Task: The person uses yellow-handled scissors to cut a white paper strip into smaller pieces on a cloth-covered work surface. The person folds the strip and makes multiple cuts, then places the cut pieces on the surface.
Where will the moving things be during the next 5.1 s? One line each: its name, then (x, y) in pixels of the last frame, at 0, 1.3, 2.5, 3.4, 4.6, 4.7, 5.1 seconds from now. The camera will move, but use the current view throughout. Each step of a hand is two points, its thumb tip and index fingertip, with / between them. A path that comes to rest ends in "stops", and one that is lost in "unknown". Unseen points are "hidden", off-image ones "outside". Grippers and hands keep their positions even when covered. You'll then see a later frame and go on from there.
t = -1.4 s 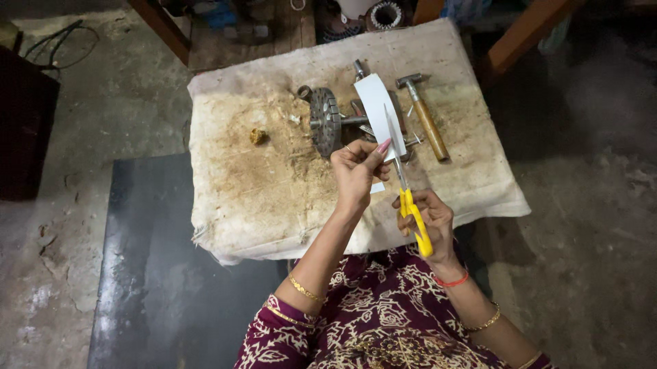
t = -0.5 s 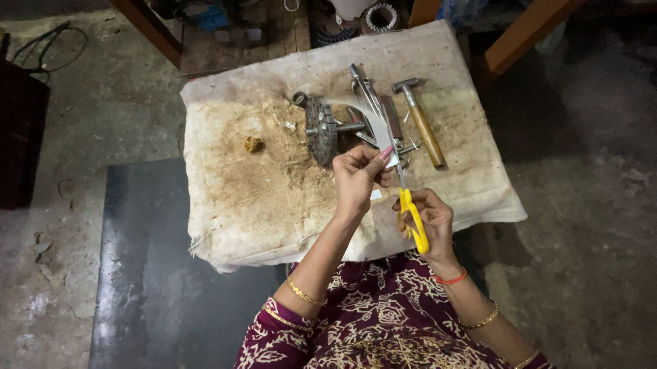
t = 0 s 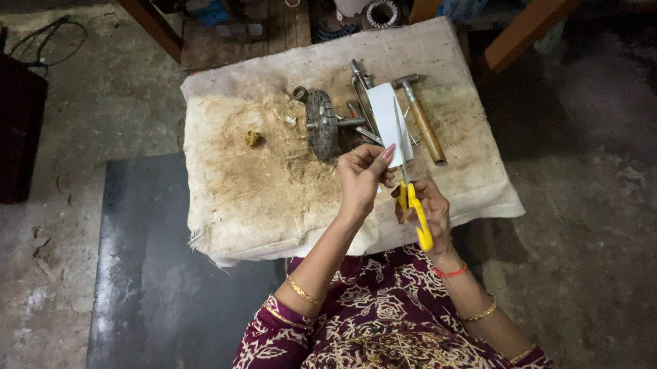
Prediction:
yellow-handled scissors: (407, 181) (403, 189) (396, 201) (397, 198) (389, 196) (387, 198) (391, 191)
long white paper strip: (389, 123) (386, 129) (384, 138) (384, 129) (382, 135) (380, 137) (377, 140)
left hand: (389, 150)/(390, 157) (367, 161)/(369, 162) (379, 147)/(378, 151) (378, 148)/(379, 152) (370, 141)/(373, 147) stops
right hand: (413, 207)/(405, 192) (408, 211)/(404, 201) (391, 226)/(396, 214) (397, 222)/(397, 214) (387, 219)/(389, 200) (383, 222)/(388, 198) (384, 217)/(387, 192)

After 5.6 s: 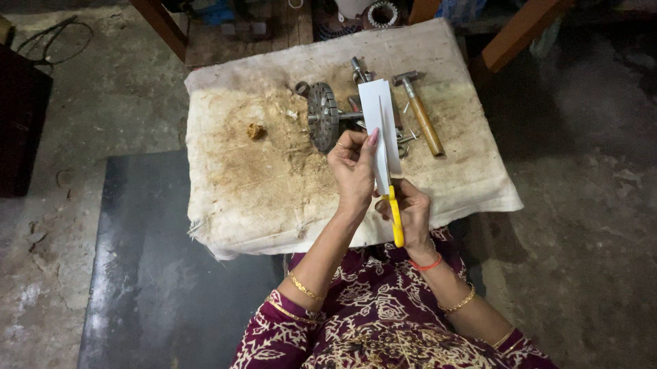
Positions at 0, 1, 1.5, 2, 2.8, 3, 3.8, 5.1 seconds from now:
yellow-handled scissors: (390, 181) (393, 184) (398, 181) (399, 180) (396, 183) (396, 182) (395, 175) (388, 166)
long white paper strip: (380, 131) (384, 137) (392, 145) (396, 148) (393, 148) (392, 152) (389, 155) (384, 163)
left hand: (374, 135)/(373, 145) (374, 127)/(375, 137) (385, 138)/(381, 149) (388, 143)/(386, 153) (385, 130)/(382, 142) (385, 134)/(382, 145) (383, 142)/(380, 152) (380, 148)/(378, 159)
right hand: (381, 200)/(381, 185) (379, 208)/(386, 186) (382, 204)/(387, 184) (384, 202)/(389, 188) (381, 207)/(387, 190) (379, 209)/(388, 192) (385, 201)/(389, 191) (383, 186)/(384, 194)

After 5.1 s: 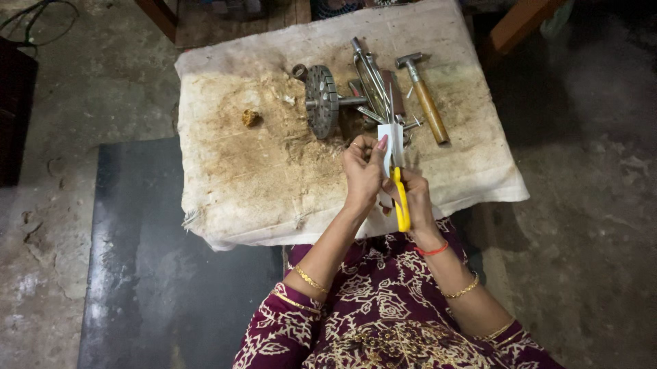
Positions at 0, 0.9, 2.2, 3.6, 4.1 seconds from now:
yellow-handled scissors: (396, 166) (410, 133) (389, 151) stops
long white paper strip: (387, 156) (374, 154) (380, 127) (360, 121) (352, 119)
left hand: (383, 141)/(381, 152) (367, 138)/(371, 145) (351, 157)/(353, 162) (356, 146)/(358, 146) (357, 149)/(360, 145)
right hand: (385, 181)/(387, 188) (406, 145)/(402, 144) (393, 117)/(394, 116) (369, 141)/(370, 136) (365, 146)/(364, 143)

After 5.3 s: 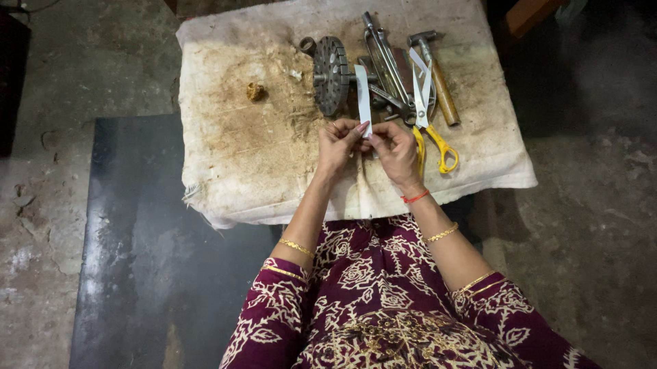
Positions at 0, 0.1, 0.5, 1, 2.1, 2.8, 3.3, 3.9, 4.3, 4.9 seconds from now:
yellow-handled scissors: (422, 119) (422, 119) (422, 119) (422, 119) (416, 122) (423, 140) (433, 175) (410, 172) (406, 175) (405, 176)
long white paper strip: (363, 100) (363, 101) (366, 101) (367, 98) (369, 103) (376, 112) (378, 106) (391, 122) stops
left hand: (363, 126)/(365, 127) (362, 126)/(365, 126) (363, 126)/(366, 125) (364, 128)/(367, 128) (364, 130)/(366, 131) (366, 136)/(366, 135) (367, 135)/(368, 134) (372, 146)/(373, 145) stops
right hand: (371, 135)/(369, 132) (372, 133)/(369, 131) (371, 133)/(369, 133) (368, 132)/(370, 133) (420, 151)/(440, 129) (440, 161)/(449, 141) (464, 196)/(450, 170) (439, 185)/(421, 168) (432, 184)/(418, 169) (432, 179)/(419, 170)

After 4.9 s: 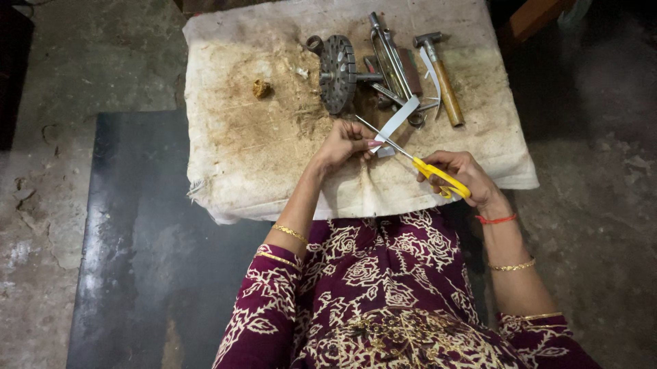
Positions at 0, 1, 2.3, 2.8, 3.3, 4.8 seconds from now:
yellow-handled scissors: (414, 159) (411, 161) (406, 159) (403, 158) stops
right hand: (435, 174)/(422, 166) (429, 174)/(419, 167) (422, 175)/(414, 166) (420, 175)/(412, 166) (417, 173)/(412, 167) (410, 180)/(412, 170)

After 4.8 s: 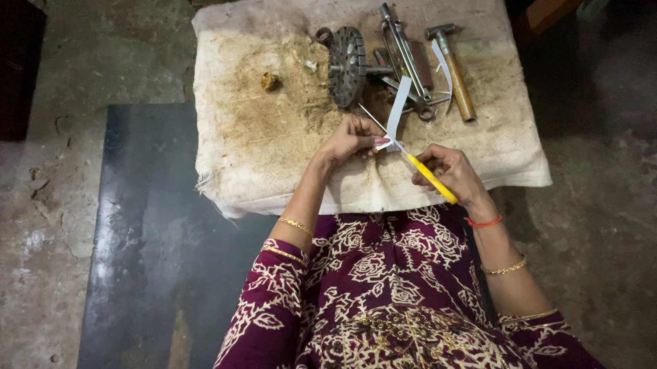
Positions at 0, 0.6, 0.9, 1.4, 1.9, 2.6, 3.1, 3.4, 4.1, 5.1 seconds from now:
yellow-handled scissors: (407, 155) (408, 155) (411, 158) (408, 157) (409, 158) (444, 129) (442, 104) (441, 98) (438, 104) (438, 104)
long white paper strip: (397, 110) (394, 109) (407, 123) stops
small white paper piece: (394, 148) (394, 148) (394, 148) (394, 148) (394, 148) (394, 148) (394, 148) (394, 148) (397, 152) (325, 122)
small white paper piece: hidden hidden hidden hidden hidden (383, 133) (383, 130) (382, 128) (316, 111) (314, 111)
left hand: (383, 140)/(383, 142) (380, 142)/(383, 140) (379, 143)/(382, 139) (380, 143)/(383, 140) (380, 143)/(382, 141) (381, 131)/(382, 130) (382, 134)/(379, 134) (384, 134)/(384, 120) (310, 118)/(305, 109) (295, 112)/(293, 103)
right hand: (416, 178)/(418, 168) (416, 182)/(416, 166) (413, 198)/(426, 160) (412, 192)/(422, 164) (412, 185)/(419, 166) (441, 157)/(453, 137) (439, 136)/(453, 119) (439, 130)/(450, 115) (402, 152)/(407, 139) (334, 121)/(336, 116)

